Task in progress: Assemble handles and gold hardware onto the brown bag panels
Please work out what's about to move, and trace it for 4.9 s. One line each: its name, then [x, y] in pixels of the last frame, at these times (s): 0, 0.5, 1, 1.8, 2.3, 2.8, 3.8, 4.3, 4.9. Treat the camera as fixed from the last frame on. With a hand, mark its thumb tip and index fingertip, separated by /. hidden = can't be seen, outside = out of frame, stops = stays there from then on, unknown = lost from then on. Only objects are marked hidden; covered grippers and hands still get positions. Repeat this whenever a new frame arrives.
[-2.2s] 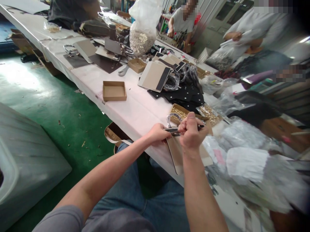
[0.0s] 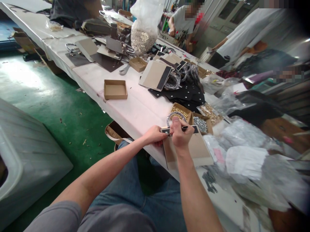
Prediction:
dark metal hand tool: [178, 130] [180, 129] [184, 143] [179, 139] [176, 129] [178, 119] [175, 125] [180, 131] [181, 135]
right hand: [174, 117]/[173, 131] [179, 117]/[177, 131] [198, 132]/[187, 145] [190, 128]/[180, 141] [177, 114]/[171, 128] [175, 99]/[178, 115] [174, 108]/[173, 122] [184, 116]/[179, 131] [181, 121]/[175, 134]

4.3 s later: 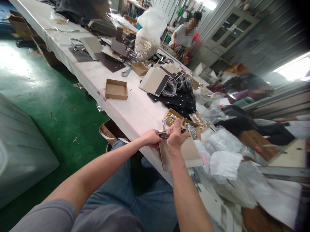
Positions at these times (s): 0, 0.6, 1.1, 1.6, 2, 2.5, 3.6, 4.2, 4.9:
beige bag panel with ring handle: [181, 153] [181, 152] [182, 151] [181, 153] [181, 155] [183, 161] [168, 149] [160, 146] [163, 148]
dark metal hand tool: [175, 133] [176, 136] [212, 141] [219, 151] [222, 157] [224, 163] [198, 151] [191, 145] [207, 154]
left hand: [162, 143]/[163, 140] [163, 142]/[163, 140] [166, 142]/[165, 140] [171, 136]/[168, 131] [164, 140]/[164, 136] [174, 140]/[167, 136] [166, 129]/[161, 127] [152, 127]/[152, 123] [175, 138]/[176, 138]
right hand: [180, 120]/[174, 133] [177, 123]/[171, 136] [198, 134]/[201, 140] [199, 142]/[201, 148] [200, 147]/[202, 151] [205, 151]/[200, 153] [185, 144]/[185, 143] [177, 139]/[183, 138] [189, 141]/[194, 140]

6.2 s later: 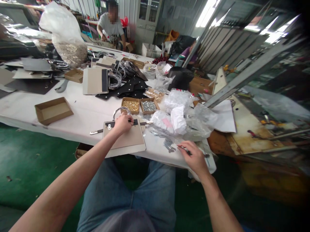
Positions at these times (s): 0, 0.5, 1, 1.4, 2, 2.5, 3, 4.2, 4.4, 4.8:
small metal backing plate: hidden hidden [159, 136] [135, 124] hidden hidden hidden [130, 124] hidden hidden
right hand: [181, 147]/[177, 146] [171, 149]/[168, 151] [160, 138]/[158, 134] [136, 126]/[133, 122] [135, 123]/[130, 121] [135, 123]/[130, 122] [133, 124]/[131, 123] [129, 123]/[130, 122] [131, 122]/[130, 121] [132, 121]/[130, 122]

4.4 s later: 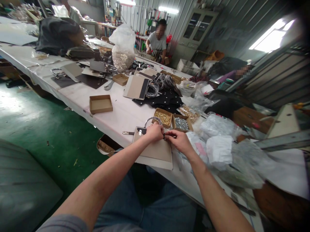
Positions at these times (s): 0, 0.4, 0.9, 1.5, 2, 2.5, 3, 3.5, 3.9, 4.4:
dark metal hand tool: [242, 208] [242, 208] [242, 208] [242, 208] [234, 198] [240, 173] [175, 132] [170, 129] stops
right hand: [165, 136]/[164, 134] [167, 135]/[164, 135] [167, 137]/[165, 135] [164, 137]/[164, 133] [228, 198]/[226, 192] [246, 174]/[244, 165] [177, 122]/[175, 132] [173, 118]/[173, 130] [171, 117]/[168, 130] [166, 116]/[168, 127]

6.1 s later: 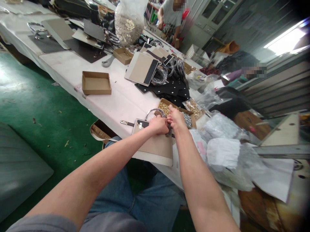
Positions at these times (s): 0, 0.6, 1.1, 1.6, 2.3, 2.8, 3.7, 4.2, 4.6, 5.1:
beige bag panel with ring handle: [153, 143] [153, 144] [153, 144] [153, 143] [158, 152] [154, 150] [155, 151] [154, 151] [154, 151] [156, 157]
dark metal hand tool: [170, 124] [183, 137] [186, 136] [184, 136] [187, 147] [182, 145] [201, 149] [195, 149] [201, 154] [194, 159]
left hand: [167, 130]/[166, 126] [166, 131]/[166, 127] [165, 131]/[166, 127] [170, 132]/[169, 114] [172, 142]/[168, 135] [170, 141]/[166, 133] [170, 140]/[165, 131] [169, 141]/[165, 131] [169, 140]/[163, 134] [175, 148]/[169, 141]
right hand: [175, 99]/[178, 113] [194, 124]/[183, 136] [200, 121]/[189, 135] [172, 132]/[174, 132] [177, 136]/[175, 133] [175, 139]/[174, 135] [222, 137]/[202, 148] [213, 136]/[195, 147] [222, 140]/[205, 151] [179, 144]/[179, 143]

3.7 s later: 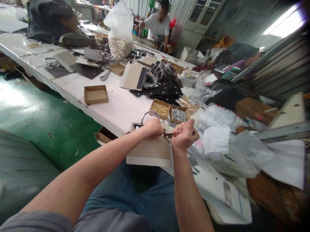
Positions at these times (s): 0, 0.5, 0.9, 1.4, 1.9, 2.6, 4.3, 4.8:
beige bag panel with ring handle: [150, 146] [149, 146] [149, 146] [150, 150] [150, 150] [157, 157] [155, 162] [155, 163]
dark metal hand tool: [180, 134] [175, 134] [183, 139] [183, 147] [181, 144] [186, 146] [183, 152] [183, 152]
small metal backing plate: hidden hidden [163, 132] hidden hidden [169, 140] [169, 148] [170, 148]
left hand: [161, 134]/[157, 127] [161, 134]/[157, 127] [160, 134]/[156, 130] [165, 140]/[160, 135] [165, 141]/[161, 137] [169, 141]/[163, 136] [169, 150]/[162, 144] [169, 151]/[163, 143]
right hand: [192, 120]/[182, 133] [186, 121]/[176, 134] [196, 124]/[187, 136] [167, 135]/[170, 136] [168, 137]/[170, 137] [169, 138]/[176, 143] [172, 146]/[175, 149] [171, 148]/[175, 149]

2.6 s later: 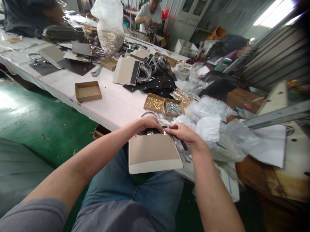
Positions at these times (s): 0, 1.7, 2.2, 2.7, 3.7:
dark metal hand tool: [181, 137] [178, 143] [178, 143] [183, 143] [178, 142]
small metal backing plate: [165, 132] [165, 140] [166, 140] [166, 141] hidden
left hand: [165, 133]/[158, 129] [165, 142]/[158, 137] [165, 143]/[159, 135] [164, 144]/[160, 138] [160, 141]/[158, 135]
right hand: [164, 130]/[171, 134] [167, 138]/[171, 140] [167, 140]/[171, 140] [172, 138]/[178, 139] [189, 127]/[180, 143]

